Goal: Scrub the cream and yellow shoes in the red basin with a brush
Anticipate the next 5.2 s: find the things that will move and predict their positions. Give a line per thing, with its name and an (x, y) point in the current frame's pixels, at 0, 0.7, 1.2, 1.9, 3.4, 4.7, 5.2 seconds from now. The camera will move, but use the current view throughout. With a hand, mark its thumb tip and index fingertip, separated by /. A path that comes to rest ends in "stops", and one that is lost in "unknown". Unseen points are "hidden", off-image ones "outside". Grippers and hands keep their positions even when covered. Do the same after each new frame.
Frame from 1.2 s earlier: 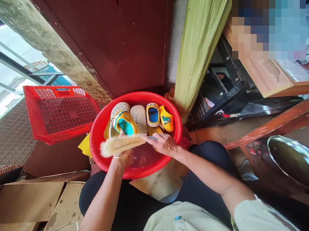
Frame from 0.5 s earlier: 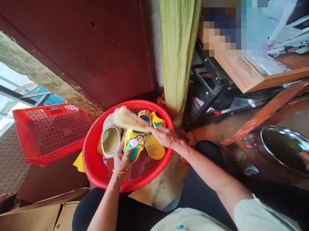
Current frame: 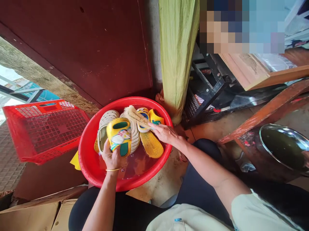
long bristle scrub brush: (139, 119) (141, 119) (135, 114) (145, 106) (134, 130) (129, 137) (110, 147)
yellow sandal with teal insole: (119, 136) (134, 129) (132, 129) (158, 118) (157, 121) stops
small yellow dinosaur clog: (151, 144) (151, 144) (151, 144) (150, 146) (128, 140) (118, 144) (121, 142)
left hand: (120, 142)/(114, 137) (125, 140)/(127, 136) (127, 142)/(121, 137) (145, 152)/(151, 143) (139, 152)/(128, 139) (112, 140)/(121, 135) unknown
right hand: (154, 131)/(148, 123) (147, 139)/(148, 124) (139, 135)/(141, 121) (156, 124)/(153, 112) (144, 142)/(142, 133) (144, 149)/(137, 139) (138, 153)/(129, 145)

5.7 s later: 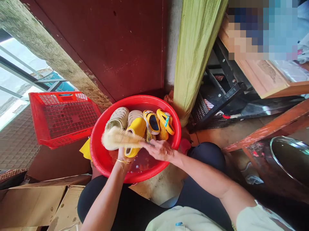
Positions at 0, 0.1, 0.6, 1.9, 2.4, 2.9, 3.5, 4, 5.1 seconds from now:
long bristle scrub brush: (123, 139) (139, 116) (127, 135) (133, 126) (128, 140) (121, 141) (136, 119) (152, 117) (144, 126)
small yellow dinosaur clog: (135, 136) (135, 139) hidden (127, 133) (118, 129) (121, 129) (134, 133) (139, 131) (156, 155)
right hand: (148, 147)/(140, 139) (152, 137)/(147, 129) (149, 148)/(142, 137) (145, 142)/(139, 131) (150, 153)/(139, 147) (147, 146)/(138, 141) (154, 133)/(149, 124) (159, 132)/(155, 122) (156, 138)/(151, 129)

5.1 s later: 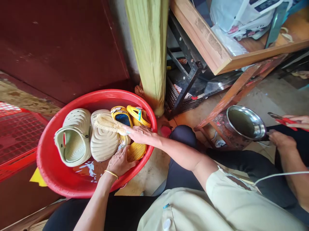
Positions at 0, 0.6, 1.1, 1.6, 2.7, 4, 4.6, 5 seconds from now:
long bristle scrub brush: (112, 125) (113, 103) (88, 103) (93, 108) (96, 131) (132, 89) (107, 107) (96, 116)
small yellow dinosaur clog: (136, 151) (111, 136) (103, 140) hidden (82, 149) (123, 103) (122, 110) (122, 110)
cream clog: (104, 136) (104, 136) (104, 136) (104, 136) (104, 136) (101, 134) (100, 131) (98, 130)
left hand: (136, 161)/(131, 147) (121, 150)/(98, 135) (119, 146)/(87, 136) unknown
right hand: (130, 135)/(123, 127) (114, 134)/(117, 114) (102, 139)/(98, 118) (102, 137)/(101, 119) (113, 156)/(108, 134) (130, 123)/(136, 98) (125, 129)/(119, 111) (115, 143)/(111, 119)

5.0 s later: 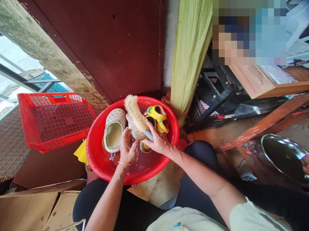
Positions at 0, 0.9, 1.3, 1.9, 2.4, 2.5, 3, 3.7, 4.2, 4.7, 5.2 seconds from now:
long bristle scrub brush: (137, 116) (144, 110) (142, 111) (142, 112) (143, 114) (141, 115) (130, 139) (126, 150) (138, 129) (144, 139) (134, 142)
yellow cartoon sandal: (146, 146) (145, 141) (146, 141) (145, 141) (143, 144) (140, 145) (119, 146) (124, 146) (126, 144) (130, 146) (134, 147)
cream clog: (136, 127) (131, 122) stops
left hand: (139, 141)/(129, 128) (140, 141)/(135, 135) (151, 151)/(142, 138) (148, 149)/(142, 139) (144, 150)/(139, 141) (138, 154)/(133, 141) (123, 160)/(102, 144) (129, 163)/(110, 149) (129, 160)/(113, 148) unknown
right hand: (145, 141)/(146, 121) (148, 130)/(150, 115) (147, 131)/(148, 117) (147, 132)/(149, 119) (147, 133)/(149, 120) (148, 134)/(148, 121) (145, 156)/(139, 145) (146, 156)/(136, 149) (149, 142)/(144, 133) (156, 149)/(150, 139) (150, 152)/(143, 142)

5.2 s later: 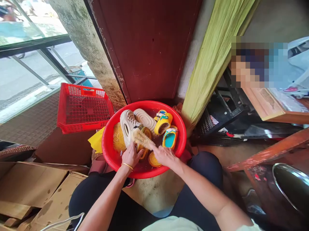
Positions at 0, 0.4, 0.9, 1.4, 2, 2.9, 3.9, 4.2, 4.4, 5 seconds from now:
long bristle scrub brush: (143, 140) (146, 139) (157, 132) (145, 133) (133, 144) (146, 130) (126, 149) (128, 148) (151, 131) (162, 128)
yellow cartoon sandal: (143, 144) (142, 142) (144, 145) (140, 142) (144, 137) (136, 142) (142, 138) (144, 137) (147, 142) (150, 143)
left hand: (142, 150)/(138, 148) (143, 153)/(141, 149) (140, 161)/(138, 158) (142, 152)/(141, 146) (139, 151)/(140, 150) (125, 143)/(127, 139) unknown
right hand: (157, 152)/(151, 142) (159, 152)/(154, 142) (162, 145)/(159, 135) (157, 148)/(152, 138) (151, 157)/(145, 148) (155, 148)/(152, 138) (147, 157)/(141, 148) (150, 160)/(143, 150) (159, 145)/(156, 135) (165, 141)/(164, 132)

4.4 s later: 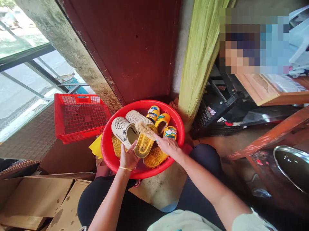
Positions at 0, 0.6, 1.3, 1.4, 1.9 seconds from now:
long bristle scrub brush: (147, 131) (158, 126) (157, 129) (158, 128) (159, 127)
yellow cartoon sandal: (145, 142) (148, 142) (151, 143) (152, 142) (147, 140)
left hand: (124, 144)/(138, 141) (143, 147)/(139, 142) (154, 150)/(144, 138) (153, 151)/(144, 137) (148, 149)/(137, 135)
right hand: (157, 144)/(154, 134) (163, 139)/(161, 130) (163, 141)/(161, 135) (163, 139)/(162, 133) (163, 137)/(163, 133)

